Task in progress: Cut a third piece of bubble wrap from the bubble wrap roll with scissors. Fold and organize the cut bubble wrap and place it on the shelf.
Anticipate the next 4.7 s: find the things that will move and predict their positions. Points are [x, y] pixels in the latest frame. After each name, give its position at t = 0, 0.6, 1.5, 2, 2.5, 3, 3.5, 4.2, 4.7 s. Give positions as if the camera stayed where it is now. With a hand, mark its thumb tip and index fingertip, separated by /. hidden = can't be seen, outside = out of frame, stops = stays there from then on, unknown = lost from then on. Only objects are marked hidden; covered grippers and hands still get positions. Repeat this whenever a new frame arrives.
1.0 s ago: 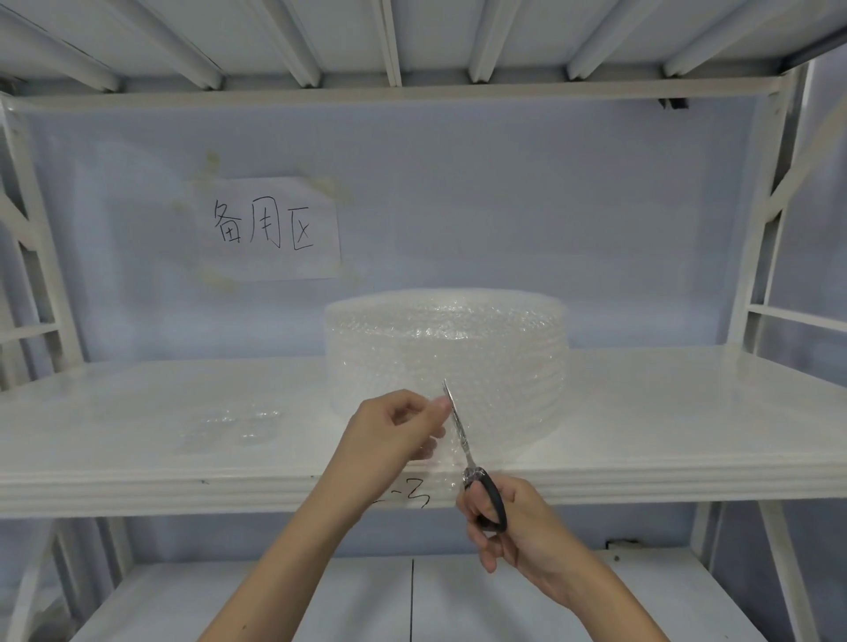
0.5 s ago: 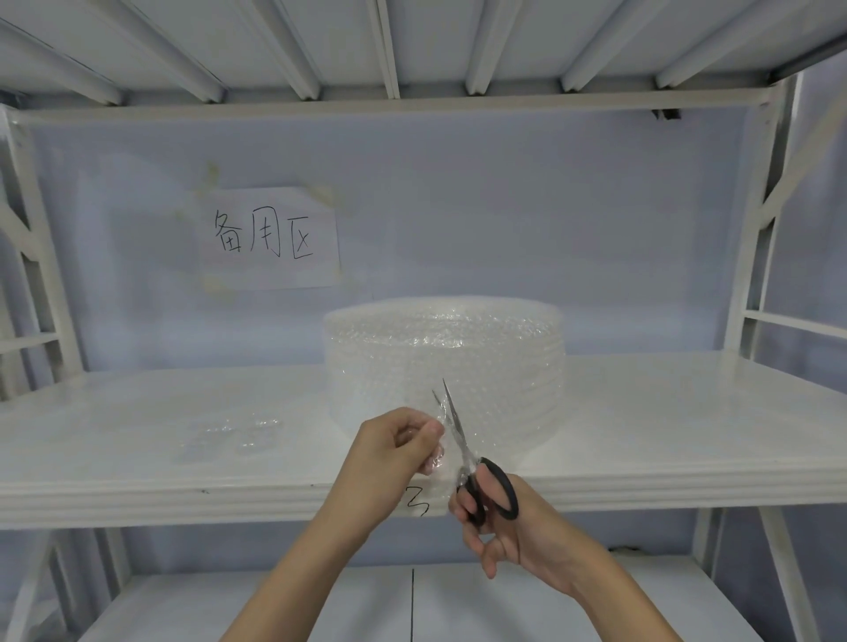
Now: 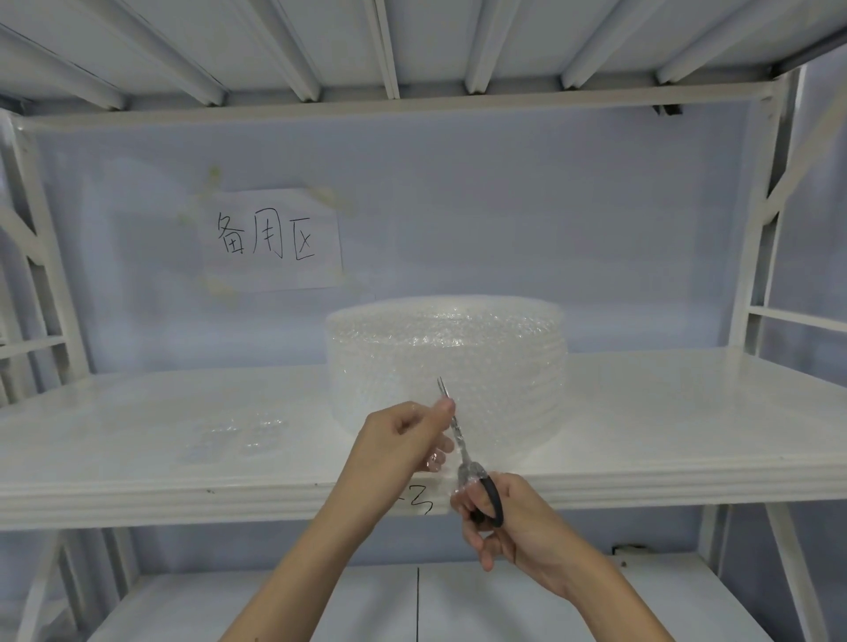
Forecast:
black-handled scissors: [468, 467] [477, 457] [465, 426] [464, 414] [550, 354] [584, 431] stops
small bubble wrap piece: [439, 453] [447, 456] [435, 450] [434, 462] [415, 494] [400, 465] [350, 468] [278, 422] [274, 449]
left hand: [448, 400]/[453, 428] [457, 432]/[460, 446] [455, 443]/[455, 458] [453, 456]/[449, 469] [421, 468]/[424, 480] [412, 444]/[420, 458] [357, 442]/[362, 450] [257, 420]/[268, 406] [252, 428]/[262, 420]
right hand: [446, 485]/[464, 511] [477, 467]/[475, 504] [459, 449]/[454, 476] [447, 419]/[454, 461] [519, 363]/[497, 372] [599, 417]/[621, 449] [356, 437]/[356, 445] [295, 418]/[286, 414] [285, 422]/[278, 413]

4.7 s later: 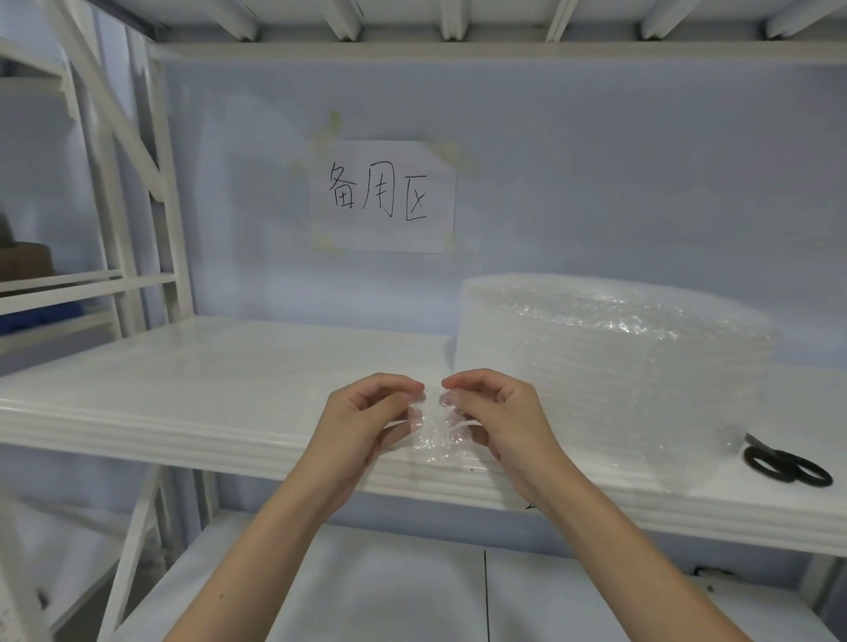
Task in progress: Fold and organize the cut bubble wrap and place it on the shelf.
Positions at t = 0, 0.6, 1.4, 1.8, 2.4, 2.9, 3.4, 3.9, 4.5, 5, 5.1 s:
small bubble wrap piece: [434, 426] [428, 440] [344, 379] [308, 390] [292, 390] [304, 407] [303, 407] [313, 407] [320, 405] stops
small bubble wrap piece: hidden hidden hidden hidden hidden hidden [399, 404] [390, 405] [389, 404] [381, 404] [380, 405]
left hand: [408, 399]/[423, 392] [419, 406]/[424, 404] [326, 388]/[330, 396] [288, 384]/[289, 401] [266, 376]/[264, 398] [286, 390]/[279, 416] [285, 392]/[293, 389] [308, 417]/[314, 398] [307, 385]/[313, 384] [302, 390]/[316, 392] [311, 405]/[319, 393]
right hand: [446, 398]/[441, 387] [429, 406]/[431, 396] [362, 357]/[361, 361] [319, 359]/[326, 371] [319, 375]/[328, 384] [335, 388]/[342, 384] [415, 407]/[416, 395] [401, 403]/[392, 378] [403, 376]/[400, 352] [401, 404]/[399, 416] [402, 409]/[419, 434]

